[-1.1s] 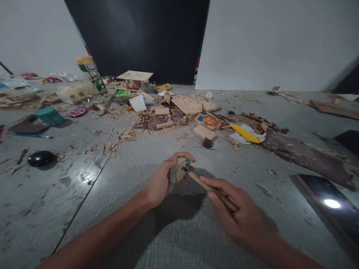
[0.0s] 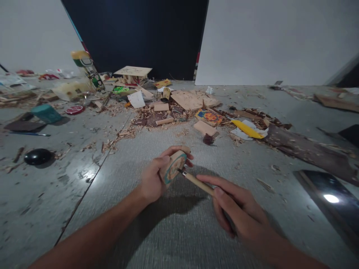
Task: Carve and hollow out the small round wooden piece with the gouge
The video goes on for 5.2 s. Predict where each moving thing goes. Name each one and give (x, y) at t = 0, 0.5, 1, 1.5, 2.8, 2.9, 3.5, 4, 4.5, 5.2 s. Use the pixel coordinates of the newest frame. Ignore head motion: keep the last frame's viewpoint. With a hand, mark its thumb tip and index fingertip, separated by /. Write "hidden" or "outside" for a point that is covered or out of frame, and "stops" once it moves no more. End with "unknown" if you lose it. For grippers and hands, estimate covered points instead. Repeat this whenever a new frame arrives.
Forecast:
wooden-handled carving gouge: (207, 189) (204, 193) (204, 195) (209, 189) (204, 194) (203, 194) (206, 195) (206, 195) (205, 194) (203, 197)
left hand: (171, 157)/(188, 153) (174, 159)/(189, 158) (175, 161)/(190, 159) (172, 159)/(188, 154) (179, 162)/(190, 156) (176, 160)/(191, 157) (176, 158)/(191, 156) (177, 158)/(189, 155) stops
right hand: (210, 187)/(191, 180) (209, 192)/(190, 185) (208, 193)/(190, 186) (216, 188)/(196, 181) (209, 195)/(191, 187) (208, 193)/(191, 187) (211, 195)/(194, 188) (213, 195)/(195, 188) (211, 195)/(194, 187) (208, 202)/(191, 190)

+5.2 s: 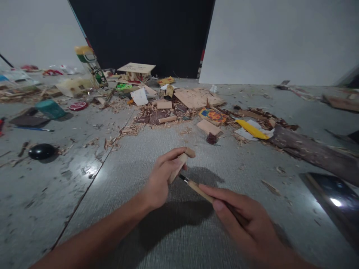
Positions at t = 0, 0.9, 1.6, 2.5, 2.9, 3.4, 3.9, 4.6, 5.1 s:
round wooden piece with teal rim: (178, 167) (181, 170) (179, 171) (157, 145) (162, 152) (130, 121) (197, 201) (230, 207) (210, 202)
wooden-handled carving gouge: (208, 197) (208, 201) (210, 195) (218, 196) (222, 196) (223, 194) (255, 169) (244, 155) (228, 158)
left hand: (182, 160)/(193, 157) (184, 162)/(196, 161) (176, 154)/(195, 154) (154, 128)/(168, 126) (170, 156)/(173, 143) (126, 106)/(142, 106) (193, 168)/(223, 171) (256, 223)/(228, 165) (217, 183)/(218, 162)
right hand: (213, 202)/(195, 190) (211, 206)/(197, 191) (219, 202)/(203, 189) (223, 201)/(204, 187) (227, 200)/(203, 188) (228, 202)/(205, 185) (244, 185)/(232, 177) (237, 173)/(232, 175) (226, 172)/(218, 170)

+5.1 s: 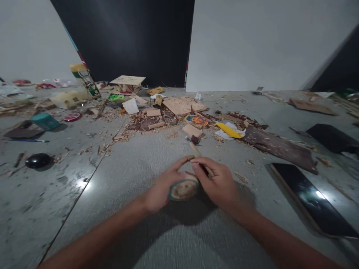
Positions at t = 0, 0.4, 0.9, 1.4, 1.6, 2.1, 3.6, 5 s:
round wooden piece with teal rim: (183, 189) (165, 166) (167, 167) (165, 166) (165, 167) (164, 167) (168, 165) (167, 166)
wooden-handled carving gouge: (198, 154) (208, 167) (179, 136) (180, 136) (180, 138) (183, 143) (186, 139) (187, 142)
left hand: (187, 172)/(192, 158) (159, 151)/(172, 155) (163, 152)/(175, 156) (161, 152)/(174, 154) (162, 152)/(173, 155) (162, 152)/(168, 154) (165, 155)/(175, 155) (161, 152)/(175, 150)
right hand: (197, 164)/(191, 164) (213, 166)/(197, 167) (192, 96)/(187, 137) (193, 101)/(189, 137) (192, 103)/(188, 139) (194, 117)/(194, 138) (198, 114)/(198, 139) (196, 127)/(197, 141)

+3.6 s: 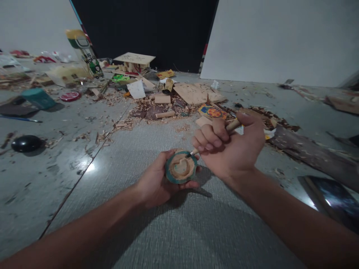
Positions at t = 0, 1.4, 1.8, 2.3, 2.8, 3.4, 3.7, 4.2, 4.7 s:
wooden-handled carving gouge: (215, 138) (210, 141) (216, 137) (216, 138) (210, 141) (221, 144) (218, 143) (216, 140) (218, 136)
left hand: (177, 153)/(191, 155) (172, 149)/(190, 148) (173, 148)/(193, 150) (179, 153)/(192, 150) (178, 154)/(190, 149) (176, 150)/(194, 155) (175, 150)/(192, 153) (174, 151)/(189, 151) (169, 151)/(186, 150)
right hand: (247, 101)/(234, 140) (229, 121)/(225, 140) (240, 107)/(238, 134) (243, 99)/(235, 142) (236, 104)/(230, 136) (257, 106)/(245, 156) (246, 108)/(245, 155) (240, 106)/(239, 138) (242, 107)/(243, 134)

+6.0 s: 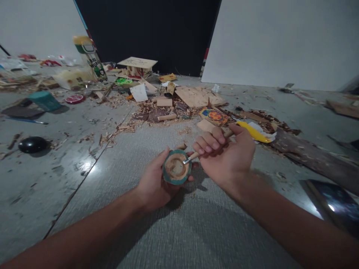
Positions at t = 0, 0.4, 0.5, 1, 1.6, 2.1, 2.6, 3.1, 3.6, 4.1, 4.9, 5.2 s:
round wooden piece with teal rim: (177, 167) (178, 167) (178, 167) (181, 171) (181, 171) (182, 174) (183, 175) (183, 169) (183, 171) stops
wooden-handled carving gouge: (209, 147) (215, 143) (215, 145) (215, 146) (213, 146) (216, 147) (214, 148) (221, 147) (220, 151) (215, 149) stops
left hand: (171, 149)/(185, 147) (170, 149)/(187, 151) (170, 149)/(187, 151) (175, 151)/(196, 156) (175, 151)/(197, 152) (176, 153)/(202, 157) (177, 152)/(201, 161) (174, 154)/(190, 153) (176, 152)/(196, 157) (175, 152)/(193, 156) (178, 154)/(195, 155) (178, 155)/(199, 155)
right hand: (230, 120)/(227, 143) (241, 116)/(239, 139) (242, 115)/(241, 143) (237, 116)/(236, 148) (236, 118)/(234, 142) (237, 120)/(236, 147) (233, 123)/(234, 144) (249, 118)/(245, 153) (247, 121)/(244, 159) (237, 120)/(238, 154) (234, 120)/(234, 144) (231, 119)/(232, 143)

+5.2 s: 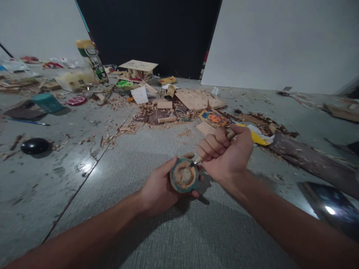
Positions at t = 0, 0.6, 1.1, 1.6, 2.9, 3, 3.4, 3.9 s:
wooden-handled carving gouge: (212, 149) (216, 151) (211, 149) (217, 150) (216, 154) (216, 154) (216, 147) (216, 136)
left hand: (178, 157)/(198, 158) (176, 156)/(193, 155) (175, 157)/(191, 155) (174, 158)/(189, 159) (174, 155)/(189, 156) (174, 155)/(188, 157) (174, 156)/(187, 156) (175, 156)/(191, 157)
right hand: (229, 123)/(231, 145) (240, 118)/(237, 151) (226, 126)/(229, 147) (238, 120)/(240, 150) (238, 128)/(240, 163) (237, 127)/(239, 163) (236, 117)/(235, 147) (227, 108)/(225, 126)

